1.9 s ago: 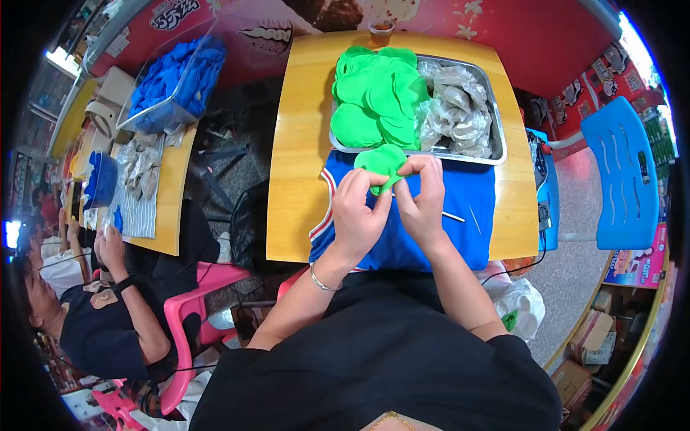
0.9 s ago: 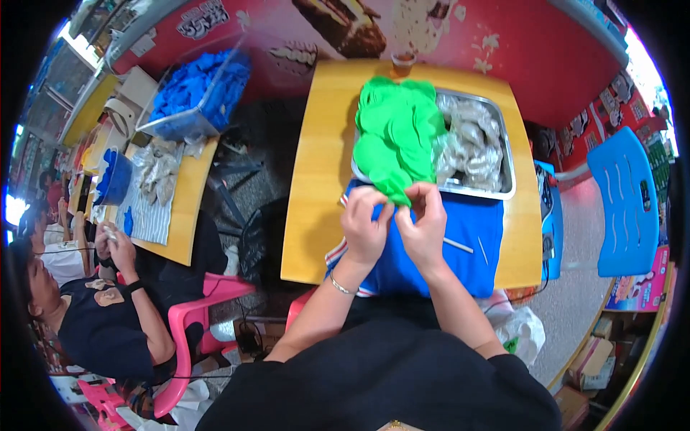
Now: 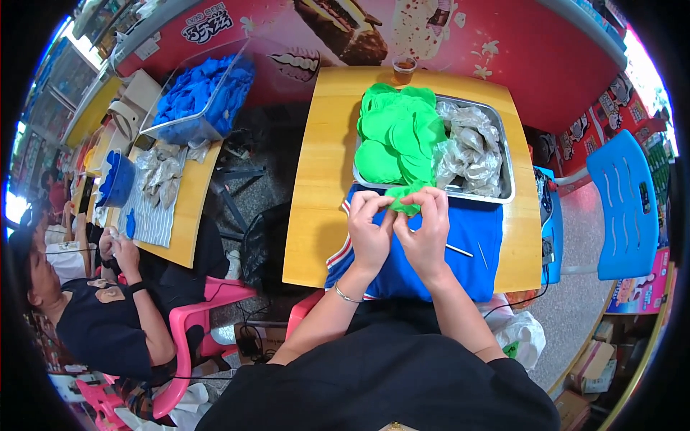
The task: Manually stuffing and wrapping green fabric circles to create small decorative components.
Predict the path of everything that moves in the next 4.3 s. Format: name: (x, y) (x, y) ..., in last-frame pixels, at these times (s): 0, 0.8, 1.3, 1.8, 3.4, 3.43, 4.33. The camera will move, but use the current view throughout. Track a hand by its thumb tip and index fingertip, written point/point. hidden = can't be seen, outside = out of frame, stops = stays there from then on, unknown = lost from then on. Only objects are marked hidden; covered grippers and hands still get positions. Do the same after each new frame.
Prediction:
green fabric pouch: (405, 198) (410, 199) (413, 197) (404, 205) (413, 198) (412, 198) (407, 212)
left hand: (395, 203)/(392, 200) (406, 206)/(402, 197) (409, 209)/(410, 208) (409, 215)/(403, 213) (412, 207)/(408, 197) (412, 206)/(408, 196) (413, 219)/(408, 223)
right hand: (407, 210)/(412, 196) (418, 204)/(423, 192) (423, 202)/(428, 190) (421, 208)/(417, 197) (423, 200)/(433, 187) (422, 201)/(431, 188) (423, 207)/(430, 197)

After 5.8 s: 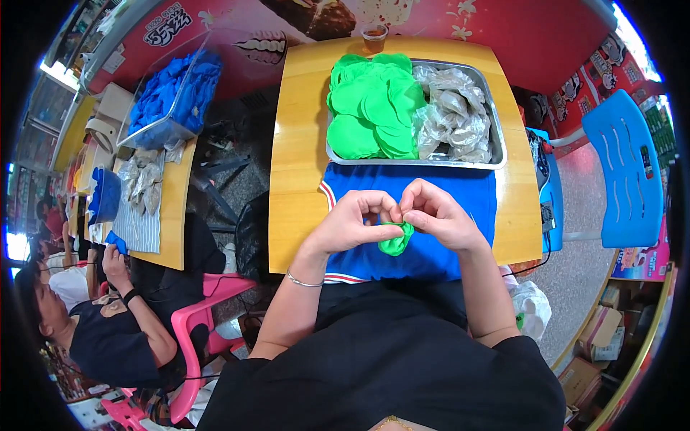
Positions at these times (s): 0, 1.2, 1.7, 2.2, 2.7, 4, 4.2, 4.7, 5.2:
green fabric pouch: (396, 238) (398, 224) (405, 216) (405, 221) (389, 207) (382, 224) (367, 217) (364, 212) (369, 223)
thin pale stick: hidden hidden hidden hidden hidden (414, 214) (415, 214) (410, 224) (407, 226)
left hand: (402, 231)/(398, 223) (380, 205)/(392, 215) (391, 216)/(393, 210) (366, 207)/(370, 200) (394, 209)/(392, 196) (375, 215)/(376, 206) (357, 205)/(363, 199) (355, 203)/(361, 187) (374, 226)/(379, 214)
right hand: (409, 213)/(409, 205) (415, 212)/(416, 209) (418, 205)/(421, 203) (423, 207)/(425, 204) (411, 212)/(413, 192) (433, 212)/(438, 204) (436, 219)/(435, 210) (434, 228)/(427, 217) (414, 231)/(406, 222)

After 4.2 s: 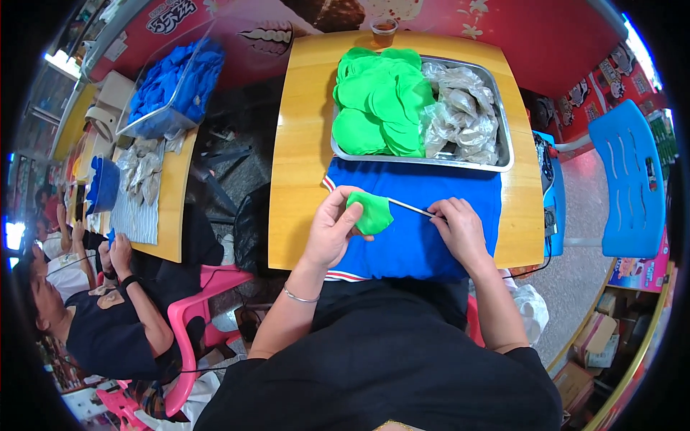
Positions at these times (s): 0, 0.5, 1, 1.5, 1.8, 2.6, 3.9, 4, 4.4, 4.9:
green fabric pouch: (371, 213) (369, 208) (373, 220) (376, 227) (381, 225) (376, 224) (398, 212) (404, 219) (389, 209) (388, 218)
thin pale stick: (418, 211) (413, 223) (410, 224) (404, 225) (405, 228) (403, 218) hidden hidden hidden hidden
left hand: (360, 201)/(367, 195) (359, 199)/(366, 182) (378, 223)/(383, 211) (363, 217)/(388, 206) (367, 216)/(394, 204) (375, 203)/(381, 193) (385, 223)/(369, 223) (386, 224)/(371, 224) (383, 215)/(376, 220) (384, 222)/(386, 222)
right hand: (439, 217)/(439, 208) (439, 227)/(432, 216) (418, 230)/(411, 220) (410, 227)/(406, 224) (409, 232)/(408, 229) (411, 223)/(411, 222) (411, 231)/(412, 226) (416, 228)/(418, 224) (412, 226)/(414, 225) (409, 227)/(412, 226)

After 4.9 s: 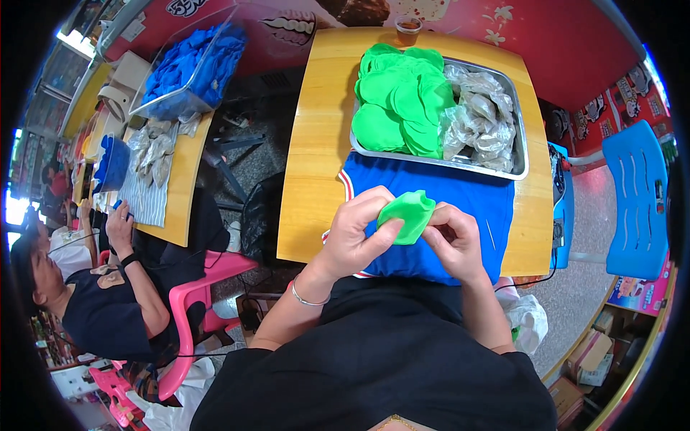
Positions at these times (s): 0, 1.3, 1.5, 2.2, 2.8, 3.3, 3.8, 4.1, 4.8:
green fabric pouch: (406, 217) (405, 212) (400, 210) (394, 219) (397, 220) (389, 217) (385, 214) (384, 219) (367, 196)
thin pale stick: hidden hidden hidden hidden hidden (420, 218) (422, 215) (420, 216) (436, 198)
left hand: (402, 220)/(403, 220) (396, 220)/(383, 227) (390, 214)/(379, 222) (386, 207)/(379, 220) (393, 222)/(376, 227) (380, 204)/(381, 210) (366, 196)/(369, 208) (368, 198)/(371, 208) (331, 180)/(346, 180)
right hand: (424, 227)/(427, 226) (426, 222)/(424, 217) (428, 221)/(428, 216) (425, 222)/(423, 218) (422, 223)/(422, 218) (423, 220)/(420, 214) (423, 221)/(424, 215) (424, 222)/(426, 215) (435, 211)/(433, 205)

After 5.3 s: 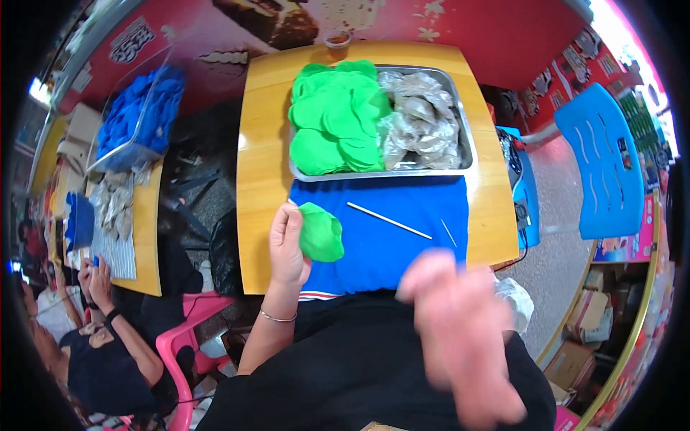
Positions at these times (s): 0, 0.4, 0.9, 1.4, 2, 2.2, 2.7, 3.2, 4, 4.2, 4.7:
green fabric pouch: (319, 233) (341, 240) (338, 245) (330, 246) stops
small clear bag of brownish filling: hidden hidden hidden (390, 187) (387, 189) (377, 242) (381, 239) (380, 234) (395, 218) (392, 225) (390, 253)
left hand: (294, 204)/(306, 211) (330, 215)/(330, 223) (342, 225)/(333, 217) outside outside (386, 233)/(372, 197) (374, 230)/(371, 231) (334, 214)/(376, 207) (393, 242)/(406, 221) (385, 231)/(398, 215) (391, 248)/(395, 238)
right hand: (431, 362)/(402, 311) (453, 301)/(450, 295) (463, 99)/(462, 90) (400, 169)/(385, 174) (391, 200)/(392, 176) (378, 254)/(380, 219) (391, 195)/(372, 204) (373, 202)/(392, 195) (386, 180)/(401, 178) (394, 194)/(404, 192) (391, 271)/(386, 227)

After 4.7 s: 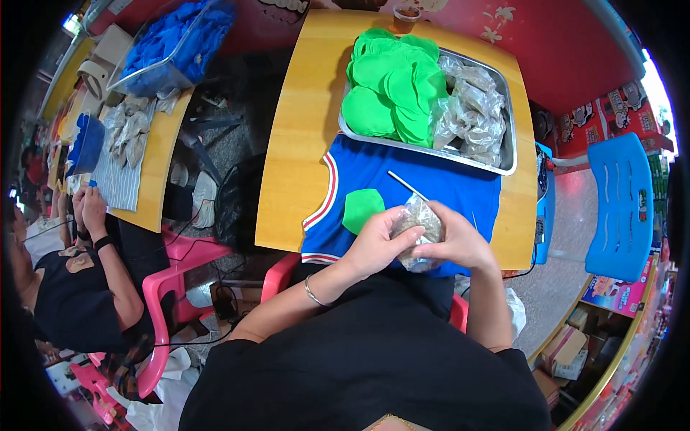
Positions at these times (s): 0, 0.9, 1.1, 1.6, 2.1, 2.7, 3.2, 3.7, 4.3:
green fabric pouch: (363, 211) (370, 206) (376, 205) (380, 214) (385, 209) (383, 203) (387, 205) (383, 206) (389, 206)
small clear bag of brownish filling: (418, 231) (429, 214) (430, 210) (424, 205) (418, 203) (414, 202) (415, 201) (411, 211) (411, 217)
left hand: (421, 226)/(425, 216) (377, 198)/(375, 197) (376, 195)/(382, 197) (387, 203)/(396, 206) (391, 186)/(400, 195) (395, 188)/(405, 183) (395, 190)/(403, 186) (388, 183)/(401, 183) (401, 193)/(412, 191)
right hand: (418, 249)/(418, 204) (427, 217)/(427, 215) (429, 215)/(429, 212) (422, 214)/(421, 208) (408, 203)/(409, 195) (402, 202)/(403, 189) (402, 201)/(405, 190) (407, 198)/(409, 195) (402, 210)/(413, 203)

